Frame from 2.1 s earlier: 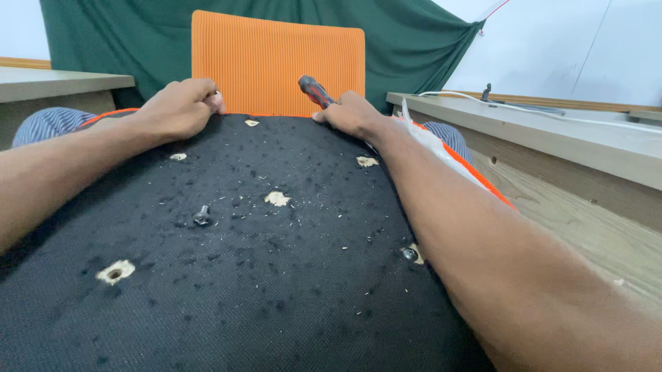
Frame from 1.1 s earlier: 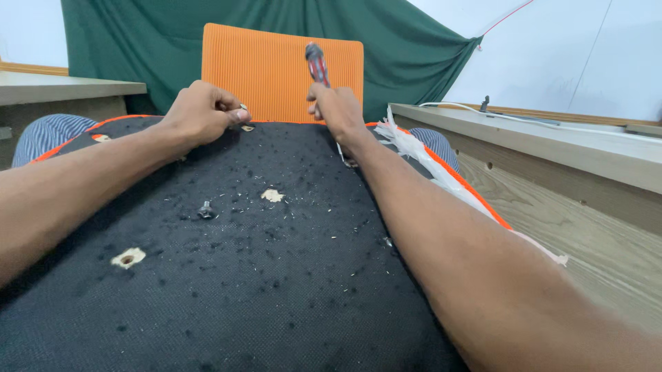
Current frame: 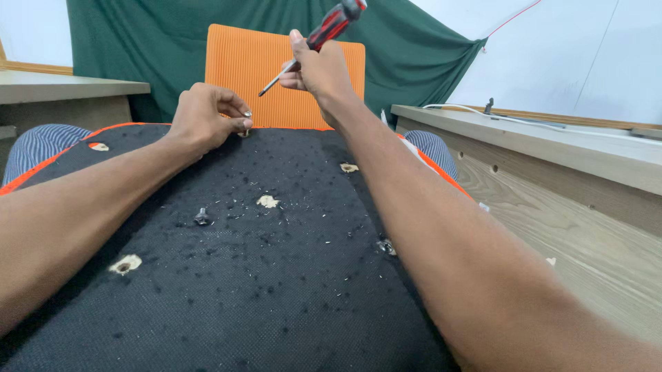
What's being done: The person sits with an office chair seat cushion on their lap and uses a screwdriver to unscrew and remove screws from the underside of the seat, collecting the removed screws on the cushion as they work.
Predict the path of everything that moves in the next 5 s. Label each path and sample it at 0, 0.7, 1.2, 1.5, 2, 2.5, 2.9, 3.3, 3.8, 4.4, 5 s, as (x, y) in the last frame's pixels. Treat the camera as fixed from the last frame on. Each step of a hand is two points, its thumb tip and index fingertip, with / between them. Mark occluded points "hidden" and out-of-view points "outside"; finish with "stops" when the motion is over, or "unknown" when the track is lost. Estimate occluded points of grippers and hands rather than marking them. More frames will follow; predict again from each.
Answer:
red and black screwdriver: (314, 41) (287, 49) (283, 50) (280, 50) (274, 45) (242, 33) (243, 34) (259, 37) (260, 41) (271, 42) (260, 40)
right hand: (296, 31)/(293, 57) (265, 40)/(279, 63) (261, 39)/(279, 63) (255, 41)/(276, 64) (256, 30)/(263, 46) (233, 36)/(240, 42) (229, 35)/(237, 43) (247, 41)/(249, 51) (247, 43)/(261, 46) (255, 45)/(274, 49) (249, 41)/(269, 43)

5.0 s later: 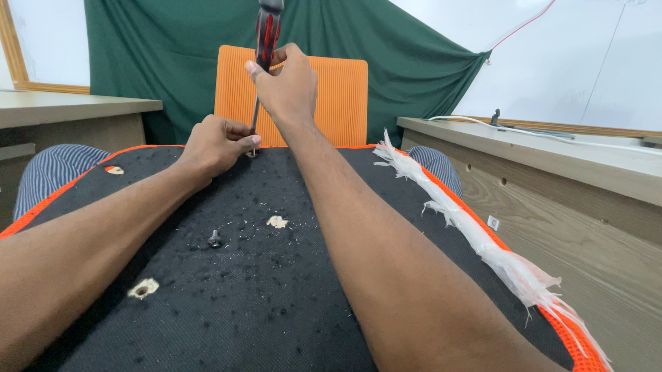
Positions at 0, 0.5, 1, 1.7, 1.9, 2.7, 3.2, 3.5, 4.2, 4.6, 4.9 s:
red and black screwdriver: (263, 64) (265, 66) (266, 64) (257, 63) (264, 65) (260, 68) (254, 67) (254, 66) (252, 70) (250, 66) (257, 68)
left hand: (257, 139)/(253, 137) (256, 136)/(251, 138) (256, 137)/(252, 135) (256, 127)/(259, 138) (258, 127)/(258, 134) (254, 120)/(253, 124) (256, 116)/(264, 126) (256, 119)/(253, 120) (252, 121)/(252, 128) (255, 116)/(261, 128) (256, 121)/(250, 122)
right hand: (252, 66)/(271, 66) (249, 69)/(271, 67) (256, 68)/(262, 68) (255, 69)/(260, 58) (252, 69)/(263, 69) (244, 70)/(265, 65) (245, 68)/(255, 60) (237, 65)/(254, 62) (233, 73)/(253, 69) (242, 65)/(248, 57) (241, 65)/(252, 65)

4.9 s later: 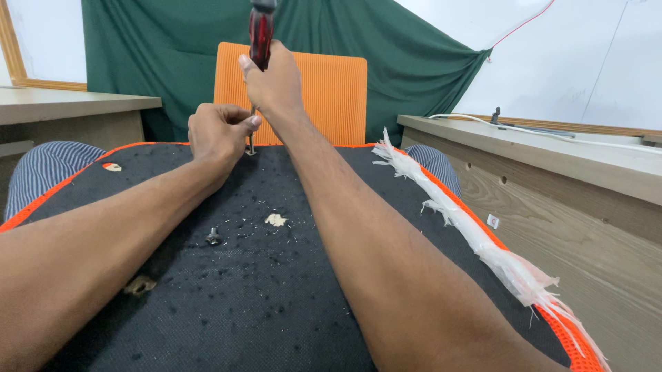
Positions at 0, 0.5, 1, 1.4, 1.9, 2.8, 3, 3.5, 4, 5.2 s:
red and black screwdriver: (259, 63) (257, 65) (249, 61) (274, 61) (267, 57) (275, 61) (263, 62) (254, 65) (263, 71) (266, 69)
left hand: (257, 117)/(252, 117) (257, 117)/(253, 119) (253, 116)/(258, 120) (255, 142)/(246, 130) (254, 146)/(247, 141) (256, 143)/(248, 142) (256, 134)/(248, 144) (249, 143)/(244, 141) (248, 144)/(243, 143) (249, 147)/(240, 146)
right hand: (243, 60)/(253, 60) (245, 67)/(260, 60) (242, 57)/(246, 51) (257, 57)/(275, 58) (251, 55)/(267, 62) (256, 52)/(286, 54) (259, 29)/(274, 35) (257, 9)/outside (267, 1)/outside (248, 51)/(275, 60)

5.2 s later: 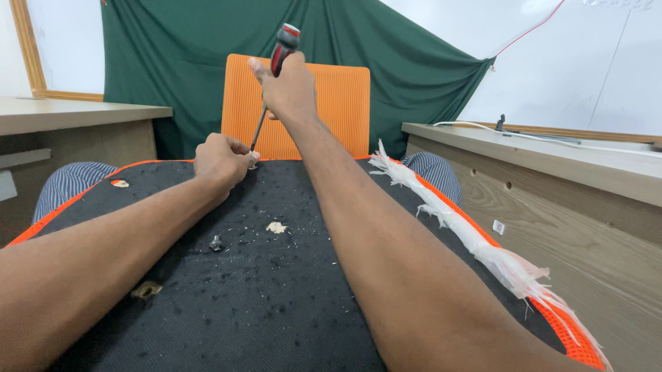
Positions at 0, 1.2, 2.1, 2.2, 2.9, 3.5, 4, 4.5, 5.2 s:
red and black screwdriver: (272, 83) (276, 87) (270, 87) (271, 88) (266, 83) (255, 82) (254, 80) (255, 77) (274, 80)
left hand: (257, 156)/(248, 156) (249, 166)/(248, 158) (248, 166)/(248, 158) (249, 165)/(249, 157) (250, 166)/(250, 157) (261, 132)/(251, 139) (258, 131)/(256, 140) (254, 132)/(262, 147) (265, 131)/(260, 127)
right hand: (255, 66)/(281, 74) (269, 90)/(277, 95) (262, 86)/(276, 88) (260, 85)/(279, 87) (255, 81)/(270, 77) (239, 80)/(260, 88) (239, 83)/(263, 75) (244, 73)/(249, 76) (259, 76)/(268, 86)

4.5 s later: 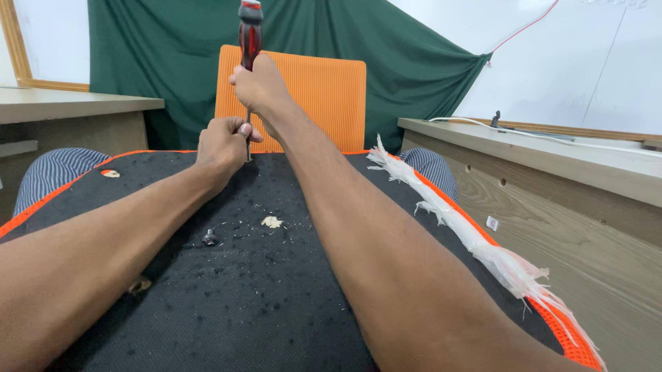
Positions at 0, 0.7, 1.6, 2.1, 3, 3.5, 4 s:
red and black screwdriver: (248, 68) (268, 71) (255, 69) (258, 70) (268, 73) (261, 71) (262, 73)
left hand: (247, 125)/(256, 141) (258, 124)/(254, 120) (254, 118)/(254, 121) (256, 119)/(249, 124) (255, 123)/(256, 131) stops
right hand: (237, 64)/(243, 67) (253, 66)/(262, 78) (251, 69)/(253, 67) (251, 71)/(257, 69) (261, 75)/(268, 72) (254, 66)/(256, 63) (252, 75)/(264, 78)

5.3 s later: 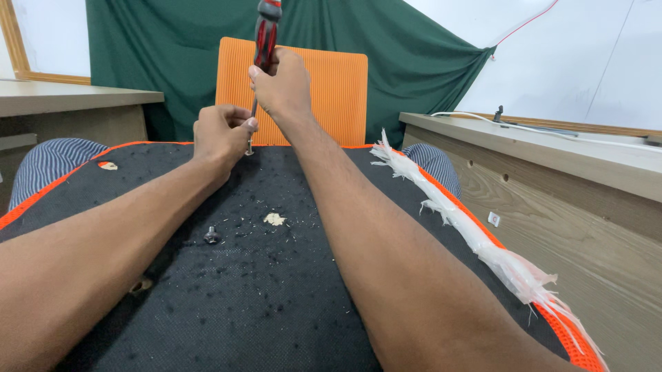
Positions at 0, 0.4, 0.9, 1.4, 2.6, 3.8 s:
right hand: (251, 69)/(259, 69) (245, 60)/(252, 57) (245, 69)/(258, 71) (242, 71)/(257, 72) (243, 73)/(260, 77) (245, 75)/(250, 77)

